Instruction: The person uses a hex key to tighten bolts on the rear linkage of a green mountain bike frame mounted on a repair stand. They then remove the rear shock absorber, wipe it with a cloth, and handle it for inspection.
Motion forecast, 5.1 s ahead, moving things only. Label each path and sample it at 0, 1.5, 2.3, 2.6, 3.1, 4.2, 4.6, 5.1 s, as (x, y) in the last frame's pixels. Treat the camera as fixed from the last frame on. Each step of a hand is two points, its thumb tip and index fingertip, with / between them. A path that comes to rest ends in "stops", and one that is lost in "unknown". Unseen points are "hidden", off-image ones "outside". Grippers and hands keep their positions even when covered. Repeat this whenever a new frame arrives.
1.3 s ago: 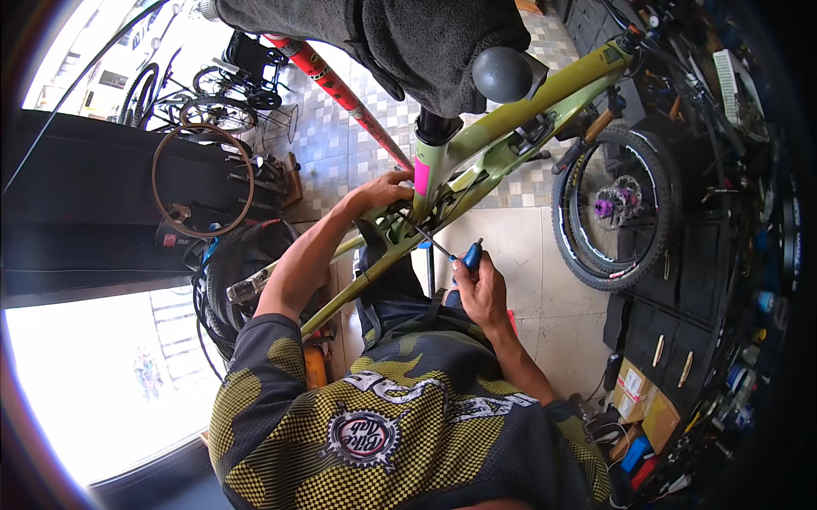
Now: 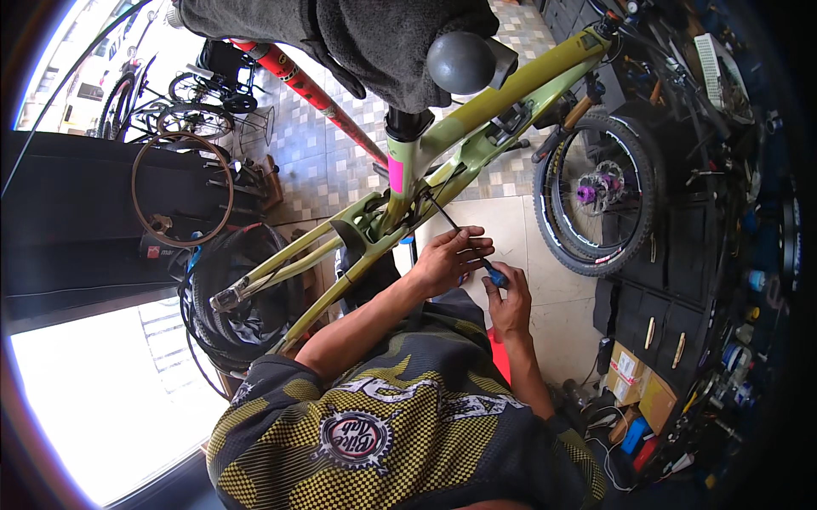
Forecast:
left hand: (463, 229)/(481, 230) (463, 223)/(468, 226) stops
right hand: (487, 279)/(497, 263) (507, 260)/(500, 248) (507, 260)/(506, 245) (505, 267)/(516, 244) (508, 259)/(506, 246) (503, 265)/(512, 245) (488, 276)/(501, 253) (490, 274)/(501, 252)

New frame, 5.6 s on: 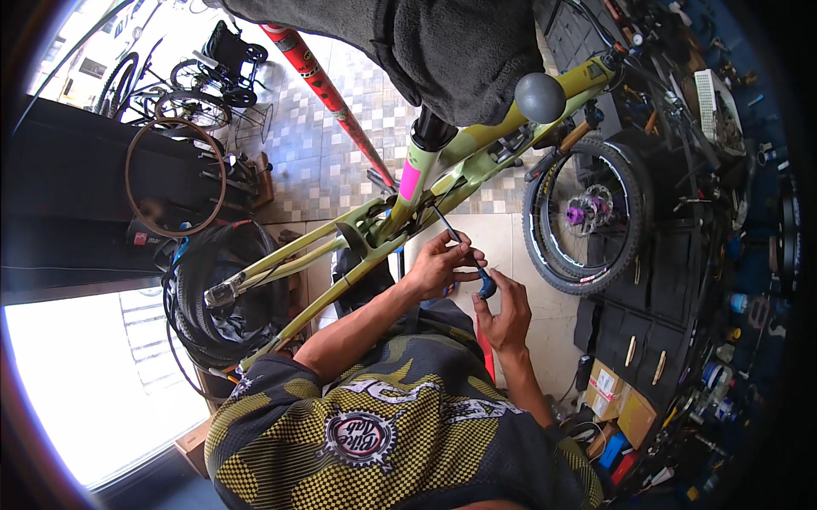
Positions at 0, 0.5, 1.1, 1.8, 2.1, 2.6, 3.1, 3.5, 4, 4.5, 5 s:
blue T-handle hex key: (484, 275) (486, 277) (480, 277) (476, 276) (479, 276) (481, 276) (483, 274) (477, 277) (546, 307) (631, 330) (721, 362)
left hand: (465, 244)/(466, 244) (467, 243)/(466, 244) (466, 242)/(464, 243) (463, 245)/(462, 241) (465, 245)/(463, 240) (462, 241)/(459, 236) (463, 241)/(460, 236) (461, 245)/(459, 240) (496, 259)/(505, 264) (597, 289)/(594, 296) (668, 272)/(642, 288)
right hand: (475, 295)/(497, 267) (486, 296)/(498, 268) (496, 279)/(496, 267) (496, 271)/(482, 270) (480, 293)/(492, 274) (494, 283)/(505, 268) (510, 262)/(492, 265) (495, 265)/(480, 264) (555, 298)/(549, 295) (629, 309)/(619, 303) (723, 356)/(722, 351)

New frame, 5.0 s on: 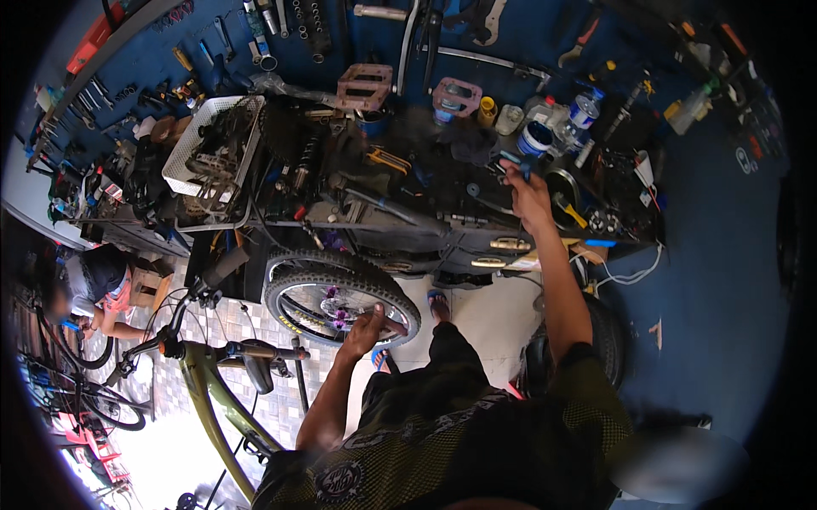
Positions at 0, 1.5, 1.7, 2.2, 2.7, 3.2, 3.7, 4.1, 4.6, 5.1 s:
blue T-handle hex key: (518, 172) (499, 152) (492, 158) (516, 143) (517, 154) (549, 152) (552, 150) (538, 171) (533, 186) (536, 182)
dark grey rag: (465, 143) (383, 144) (401, 144) stops
left hand: (380, 305)/(398, 327) (392, 154)/(376, 130) (420, 159)/(399, 140) (498, 165)/(482, 153) (498, 174)/(487, 156) (486, 183)/(475, 167) (486, 187)/(474, 172) (503, 183)/(489, 164) (510, 184)/(498, 165) (510, 186)/(499, 165)
right hand: (510, 172)/(503, 166) (496, 162)/(496, 160) (492, 165)/(494, 164) (502, 156)/(498, 152) (510, 159)/(508, 159) (546, 158)/(544, 151) (548, 161)/(542, 158) (528, 174)/(516, 153) (528, 186)/(507, 160) (533, 180)/(515, 158)

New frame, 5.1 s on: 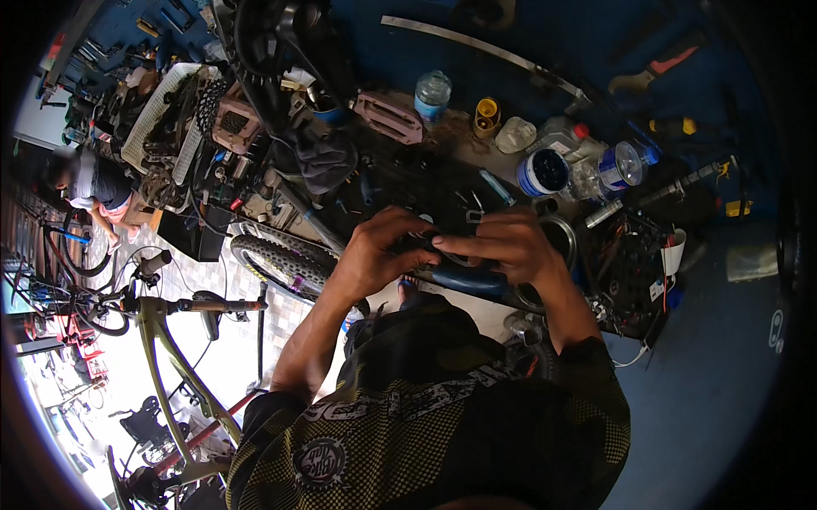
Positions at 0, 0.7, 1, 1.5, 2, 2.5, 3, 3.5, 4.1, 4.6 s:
blue T-handle hex key: (465, 277) (461, 277) (549, 200) (536, 206) (517, 200) (463, 185) (415, 205) (406, 224) (356, 245) (255, 411)
small black pivot bolt: (428, 242) (418, 242) (385, 235) (363, 245) (363, 245) (362, 252) (360, 257) (358, 255) (314, 302) (273, 434)
left hand: (432, 264)/(428, 229) (419, 261)/(416, 225) (393, 254)/(386, 223) (369, 260)/(361, 232) (365, 258)/(357, 232) (366, 264)/(357, 243) (364, 269)/(352, 250) (364, 266)/(352, 248) (323, 310)/(311, 298) (276, 436)/(270, 428)
right hand: (470, 264)/(440, 238) (482, 272)/(438, 245) (536, 206)/(547, 178) (525, 214)/(545, 182) (504, 206)/(513, 208) (450, 197)/(456, 190) (416, 216)/(425, 203) (408, 237)/(411, 229) (371, 256)/(364, 252) (272, 423)/(269, 416)

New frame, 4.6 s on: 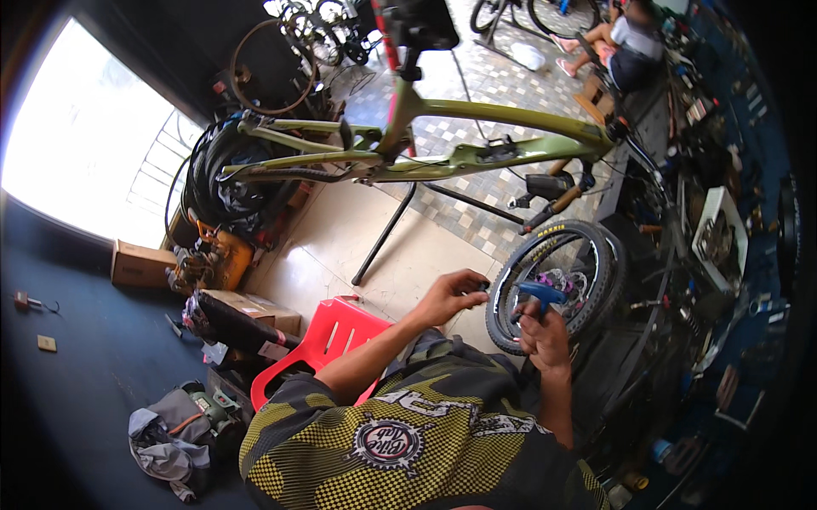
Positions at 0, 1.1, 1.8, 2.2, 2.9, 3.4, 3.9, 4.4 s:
blue T-handle hex key: (540, 302) (379, 146) (382, 149) (381, 150) (380, 100) (398, 111) (397, 111) (396, 103)
small black pivot bolt: (484, 289) (363, 213) (367, 179) (378, 187) (384, 187) (384, 190) (386, 191) hidden
left hand: (486, 298)/(488, 286) (363, 216)/(364, 214) (368, 199)/(373, 186) (376, 193)/(377, 184) (382, 194)/(384, 185) (382, 197)/(385, 188) (383, 197)/(385, 190) (390, 198)/(388, 188)
right hand: (524, 319)/(528, 314) (374, 154)/(384, 152) (380, 155)/(386, 155) (390, 157)/(388, 154) (374, 103)/(374, 107) (395, 116)/(402, 110) (397, 110)/(400, 113) (396, 106)/(405, 103)

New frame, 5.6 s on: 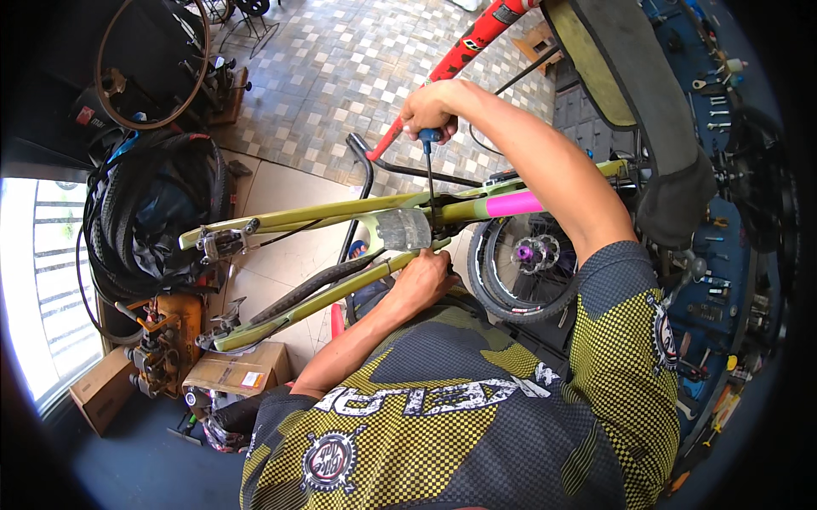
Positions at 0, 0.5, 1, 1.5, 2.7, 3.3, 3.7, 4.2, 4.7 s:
blue T-handle hex key: (428, 143) (427, 143) (425, 142) (415, 145) (420, 142) (435, 138) (435, 140) (439, 141) (672, 283)
small black pivot bolt: hidden hidden (449, 267) (449, 265) (451, 264) (449, 263) (449, 265) (455, 276) (458, 202)
left hand: (451, 284)/(449, 252) (451, 283)/(448, 259) (452, 280)/(447, 258) (453, 280)/(448, 259) (454, 276)/(447, 258) (451, 274)/(446, 254) (452, 273)/(446, 257) (458, 290)/(454, 270) (465, 221)/(461, 195)
right hand: (417, 135)/(412, 134) (414, 147)/(431, 132) (436, 134)/(419, 130) (410, 147)/(435, 131) (407, 139)/(409, 136) (441, 150)/(436, 136) (420, 151)/(434, 138) (439, 146)/(456, 138) (680, 270)/(671, 272)

